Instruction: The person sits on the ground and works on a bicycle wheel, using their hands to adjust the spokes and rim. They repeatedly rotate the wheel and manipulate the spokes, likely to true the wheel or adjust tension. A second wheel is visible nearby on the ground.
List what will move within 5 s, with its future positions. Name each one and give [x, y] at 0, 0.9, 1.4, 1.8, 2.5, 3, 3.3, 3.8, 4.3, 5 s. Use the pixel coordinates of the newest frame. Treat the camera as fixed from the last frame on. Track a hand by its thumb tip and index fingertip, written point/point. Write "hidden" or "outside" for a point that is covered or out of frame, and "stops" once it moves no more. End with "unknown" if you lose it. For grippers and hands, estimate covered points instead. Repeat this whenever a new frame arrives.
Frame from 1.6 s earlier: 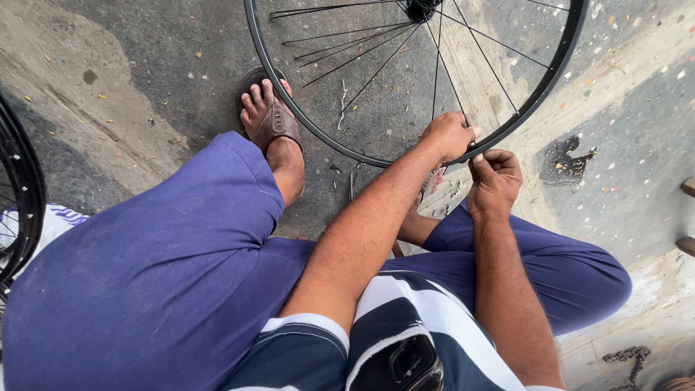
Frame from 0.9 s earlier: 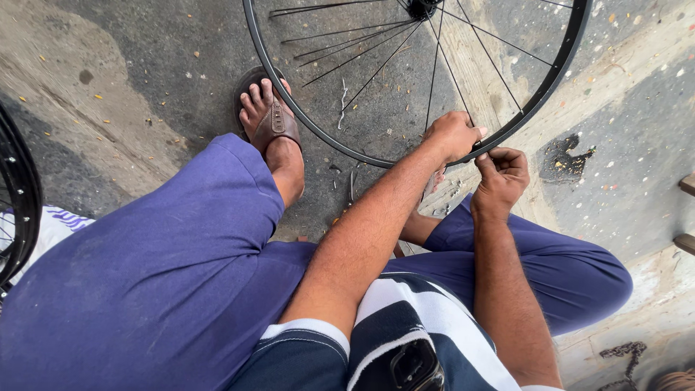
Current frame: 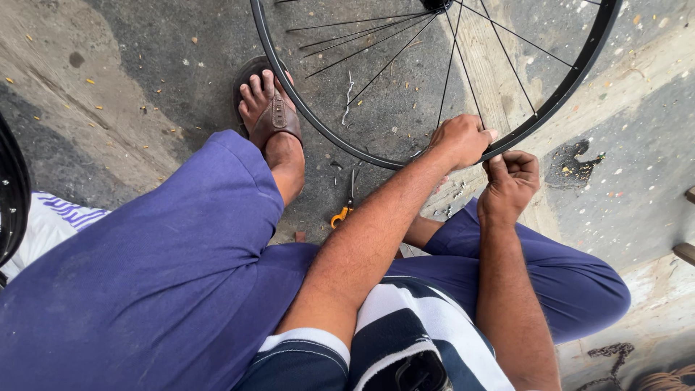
black partly laced bicycle wheel: [435, 5] outside outside [472, 51] [525, 99] [519, 95] [515, 88] [516, 79] [490, 69] [437, 4]
left hand: [494, 134]/[481, 138] [485, 131]/[472, 131] [470, 119]/[456, 132] [472, 107]/[461, 120] [487, 129]/[473, 139] [475, 129]/[463, 138] [473, 133]/[462, 140] [478, 143]/[463, 147] [481, 139]/[464, 146] [445, 127]/[437, 130]
right hand: [494, 155]/[507, 157] [478, 152]/[481, 149] [487, 151]/[479, 149] [489, 163]/[484, 155] [493, 173]/[498, 171] [493, 176]/[498, 175] [489, 172]/[491, 168] [481, 174]/[485, 170] [474, 161]/[475, 159] [420, 152]/[418, 145]

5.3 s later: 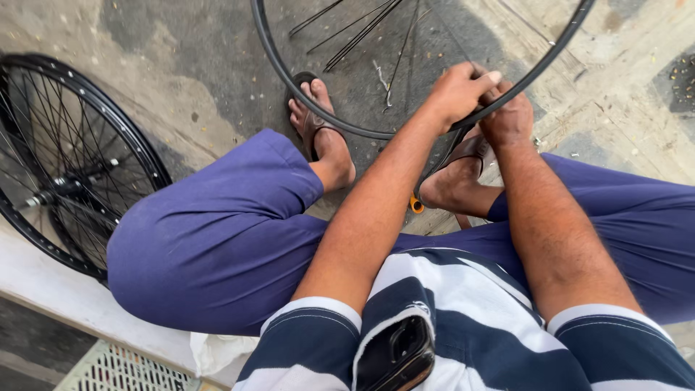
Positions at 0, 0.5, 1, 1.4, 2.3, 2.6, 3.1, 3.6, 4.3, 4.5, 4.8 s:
black partly laced bicycle wheel: [418, 5] [418, 16] [420, 1] outside [470, 14] [472, 16] [475, 18] [454, 14] outside stops
orange-handled scissors: [416, 202] [416, 202] [419, 200] [448, 188] [589, 179] [581, 179] [553, 186] [550, 194] [551, 192] [556, 195] [613, 174]
left hand: [497, 76]/[494, 84] [500, 73]/[493, 84] [501, 74]/[495, 83] [500, 68]/[492, 81] [489, 84]/[475, 96] [490, 88]/[476, 100] [496, 90]/[483, 102] [487, 100]/[475, 102] [496, 99]/[485, 102] stops
right hand: [482, 101]/[479, 91] [449, 116]/[451, 103] [397, 162]/[396, 156] [431, 143]/[437, 141] [518, 133]/[510, 140] [512, 135]/[503, 141] [506, 133]/[496, 140] [501, 131]/[495, 141] [504, 128]/[491, 138] [508, 135]/[501, 133] [522, 133]/[526, 127]

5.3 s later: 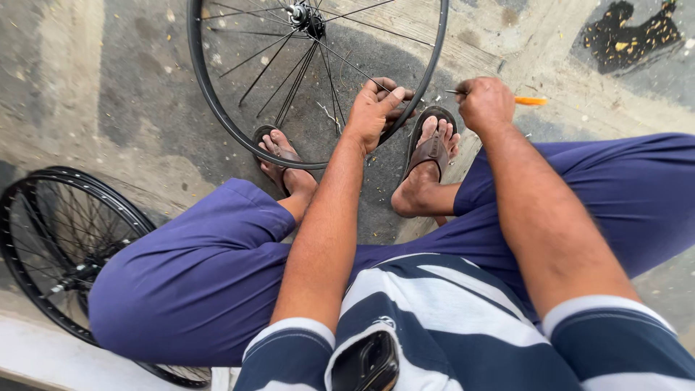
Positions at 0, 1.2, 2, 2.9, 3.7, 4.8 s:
black partly laced bicycle wheel: [311, 23] [311, 31] [315, 30] [309, 31] [303, 32] [299, 31]
orange-handled scissors: [505, 99] [529, 117] stops
left hand: [400, 91]/[395, 87] [421, 78]/[421, 89] [429, 69]/[430, 80] [422, 76]/[429, 73] [414, 79]/[414, 92] [401, 109]/[407, 83]
right hand: [461, 96]/[458, 91] [448, 84]/[444, 78] [426, 95]/[439, 81] [422, 91]/[424, 80] [420, 96]/[420, 88] [430, 82]/[436, 71]

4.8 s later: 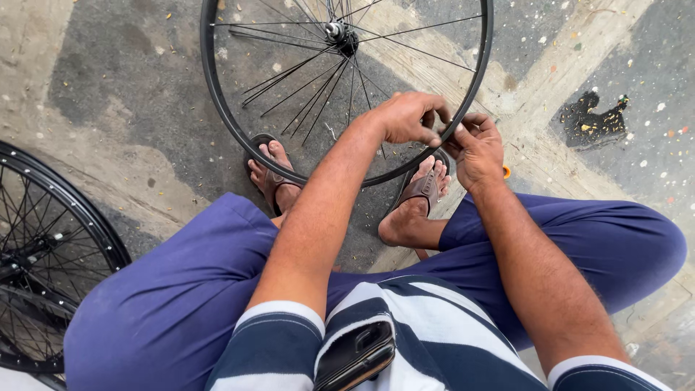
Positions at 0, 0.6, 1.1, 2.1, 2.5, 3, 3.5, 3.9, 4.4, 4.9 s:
left hand: [434, 146]/[442, 123] [437, 121]/[447, 114] [422, 122]/[441, 122] [427, 117]/[444, 121] [427, 123]/[444, 121] [430, 130]/[442, 122] [421, 123]/[442, 121] [420, 122]/[440, 123] [435, 129]/[438, 123] [435, 122]/[434, 124]
right hand: [457, 126]/[463, 117] [453, 128]/[446, 120] [449, 128]/[443, 120] [448, 127]/[442, 119] [447, 127]/[443, 119] [446, 128]/[440, 120] [447, 128]/[441, 120] [444, 129]/[439, 122] [447, 126]/[450, 118] [440, 131]/[446, 126]

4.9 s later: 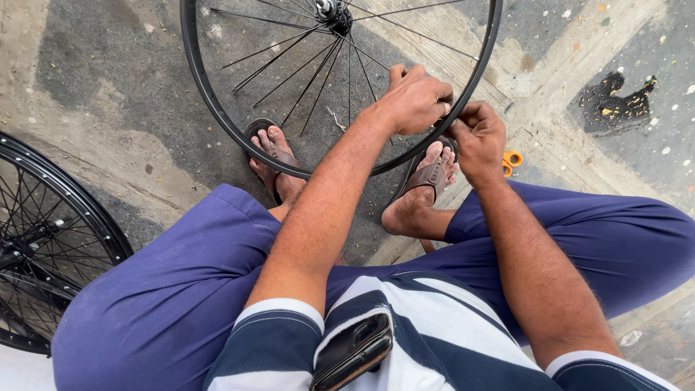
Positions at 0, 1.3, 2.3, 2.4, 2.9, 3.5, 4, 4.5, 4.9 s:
left hand: [444, 109]/[443, 111] [451, 108]/[444, 110] [452, 109]/[448, 106] [448, 110]/[446, 107] [444, 109]/[445, 98] [456, 93]/[448, 96] [452, 88]/[443, 93] [450, 97]/[448, 92] [447, 95]/[446, 94]
right hand: [450, 119]/[457, 113] [454, 119]/[458, 116] [452, 119]/[457, 112] [453, 119]/[458, 110] [452, 118]/[450, 109] [451, 114]/[458, 98] [449, 113]/[459, 95] [443, 127]/[461, 89] [441, 126]/[457, 88]

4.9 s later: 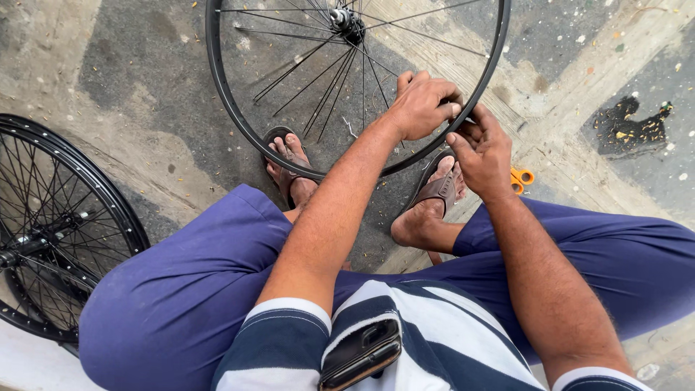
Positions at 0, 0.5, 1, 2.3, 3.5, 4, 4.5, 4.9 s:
black partly laced bicycle wheel: [350, 28] [351, 26] [351, 27] [356, 24] [361, 33] [363, 32] [361, 40] [359, 43]
left hand: [457, 108]/[456, 107] [459, 106]/[455, 108] [456, 107]/[451, 108] [432, 94]/[427, 91] [449, 114]/[451, 113] [455, 106]/[458, 104] [455, 108]/[458, 105] [458, 105]/[464, 103]
right hand: [451, 138]/[468, 102] [450, 137]/[468, 99] [450, 136]/[469, 99] [456, 128]/[468, 105] [454, 144]/[461, 136] [481, 128]/[485, 121] [475, 122]/[492, 112] [477, 116]/[493, 109]

